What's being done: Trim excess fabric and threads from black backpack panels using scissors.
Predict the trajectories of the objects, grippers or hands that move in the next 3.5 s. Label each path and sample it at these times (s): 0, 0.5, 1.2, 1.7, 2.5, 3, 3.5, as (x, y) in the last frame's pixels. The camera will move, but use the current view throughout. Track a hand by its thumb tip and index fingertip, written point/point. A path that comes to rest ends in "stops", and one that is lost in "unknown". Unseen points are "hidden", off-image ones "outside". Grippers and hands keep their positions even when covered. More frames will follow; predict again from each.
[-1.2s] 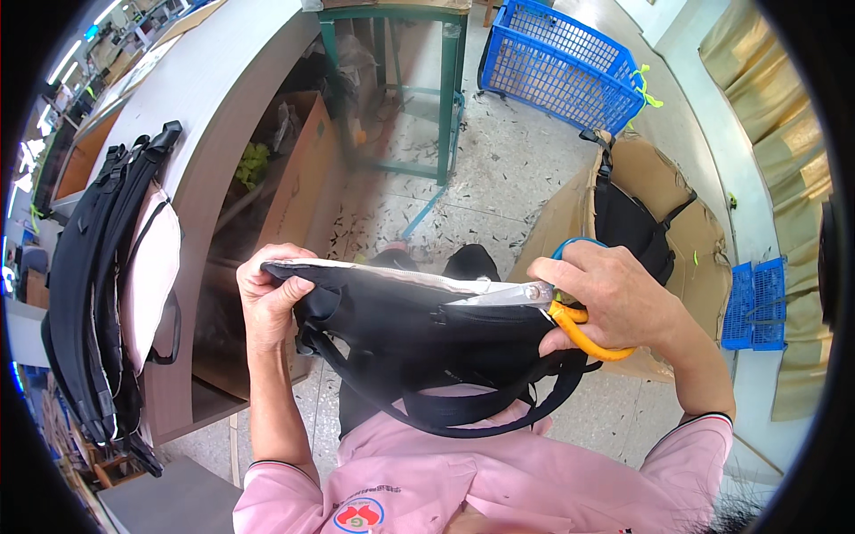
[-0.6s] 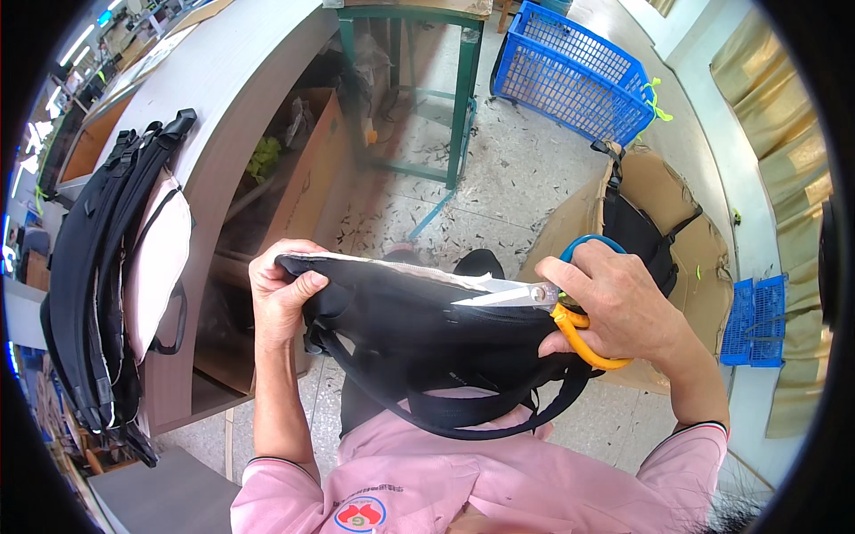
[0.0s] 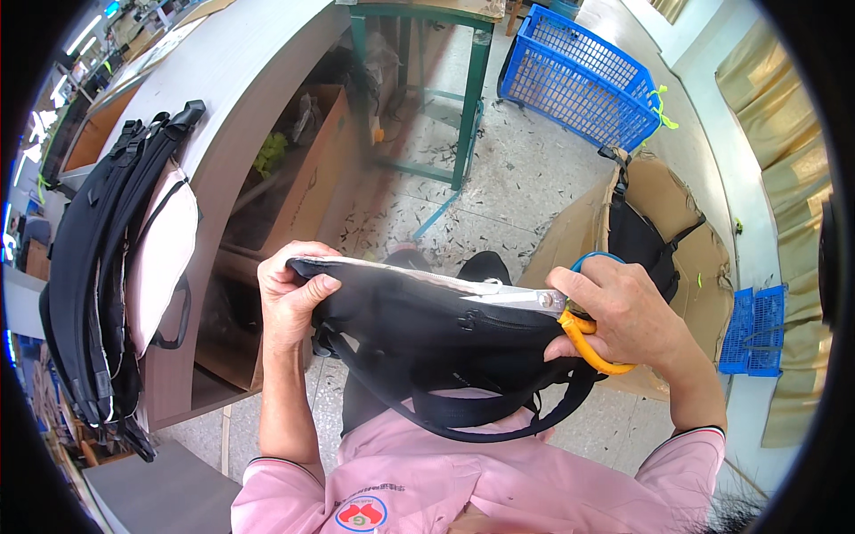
black backpack panel with straps: (434, 334) (433, 332) (428, 333) (424, 333) (416, 334) stops
scissors with orange and blue handles: (561, 306) (558, 302) (545, 300) (531, 296) (526, 296) (511, 295) (512, 298)
right hand: (548, 361)/(557, 287) (543, 346)/(558, 285) (530, 347)/(544, 278) (516, 342)/(527, 268) (511, 353)/(523, 270) (501, 356)/(509, 272) (496, 354)/(506, 274)

